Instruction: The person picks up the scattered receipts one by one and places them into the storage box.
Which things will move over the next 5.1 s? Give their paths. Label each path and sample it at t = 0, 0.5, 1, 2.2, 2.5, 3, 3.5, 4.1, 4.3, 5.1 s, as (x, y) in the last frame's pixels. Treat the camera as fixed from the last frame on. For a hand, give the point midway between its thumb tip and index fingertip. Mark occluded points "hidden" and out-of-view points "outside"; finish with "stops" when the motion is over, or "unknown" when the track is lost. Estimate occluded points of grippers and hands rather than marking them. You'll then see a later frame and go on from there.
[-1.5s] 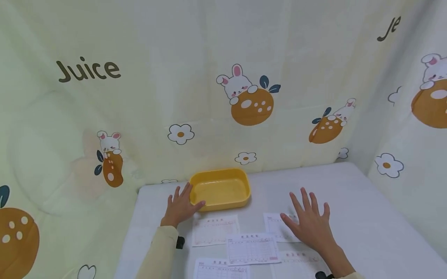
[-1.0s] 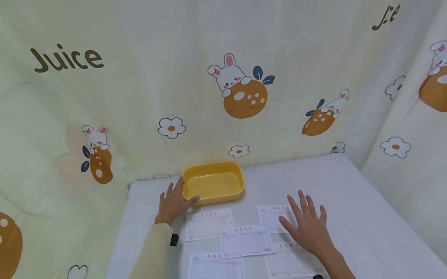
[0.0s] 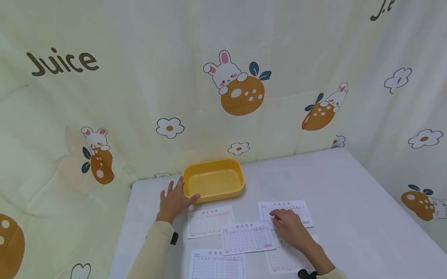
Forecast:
white paper receipt: (248, 237) (247, 237) (249, 234) (233, 181) (222, 169) (212, 173) (211, 180) (209, 188) stops
right hand: (277, 216) (270, 218) (272, 215) (258, 166) (246, 153) (234, 157) (230, 163) (229, 163) (233, 161) (277, 167)

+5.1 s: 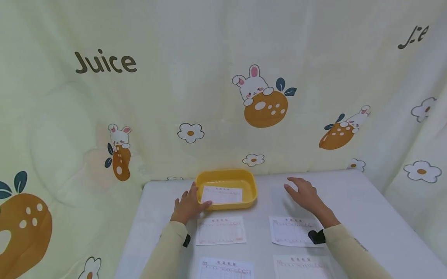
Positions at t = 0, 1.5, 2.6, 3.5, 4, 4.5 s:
white paper receipt: (296, 232) (296, 229) (292, 222) (292, 222) (292, 219) (288, 212)
right hand: (291, 181) (316, 216) (317, 218) (317, 216) (318, 212) (313, 204)

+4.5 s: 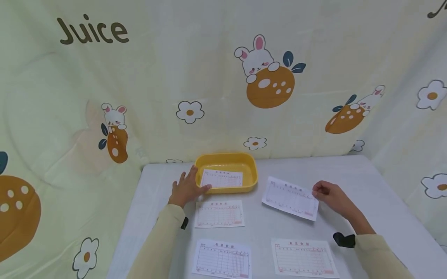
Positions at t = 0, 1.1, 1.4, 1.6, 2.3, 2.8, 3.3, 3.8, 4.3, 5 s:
white paper receipt: (291, 198) (264, 180) (254, 174) (244, 169) (231, 167) (223, 172) (221, 175) stops
right hand: (316, 191) (290, 172) (280, 167) (271, 162) (256, 160) (245, 162) (239, 159) (256, 159) (274, 168) (310, 207)

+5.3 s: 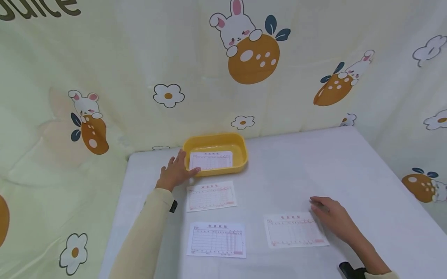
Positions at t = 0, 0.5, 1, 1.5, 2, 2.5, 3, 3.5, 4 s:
white paper receipt: (296, 230) (295, 231) (292, 230) (290, 228) (281, 214) (261, 186) (247, 170) (233, 159) (217, 155)
right hand: (315, 200) (318, 213) (321, 215) (321, 210) (314, 199) (294, 173) (283, 156) (267, 146) (249, 142)

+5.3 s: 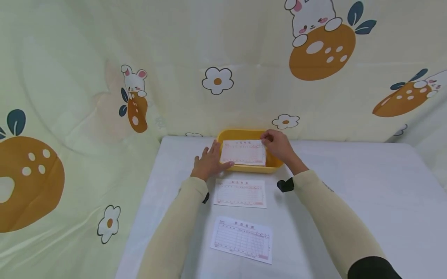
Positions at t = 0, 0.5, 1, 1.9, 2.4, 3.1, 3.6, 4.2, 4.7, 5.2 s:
white paper receipt: (242, 239) (242, 239) (242, 239) (242, 239) (242, 239) (244, 237) (251, 229) (260, 210) (279, 195) (298, 180)
right hand: (268, 139) (269, 137) (280, 142) (287, 208) (277, 226) (281, 227) (288, 218) (299, 199) (318, 189) (337, 176)

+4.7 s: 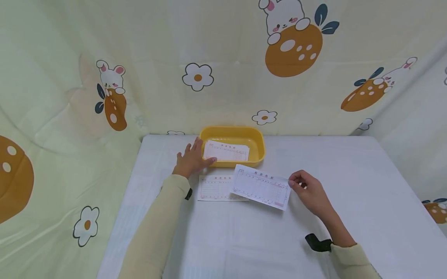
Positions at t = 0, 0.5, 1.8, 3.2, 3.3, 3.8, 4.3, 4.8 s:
white paper receipt: (261, 187) (277, 172) (236, 146) (228, 156) stops
right hand: (296, 179) (313, 166) (266, 135) (255, 137) (255, 138) (259, 145) (262, 157) (257, 172)

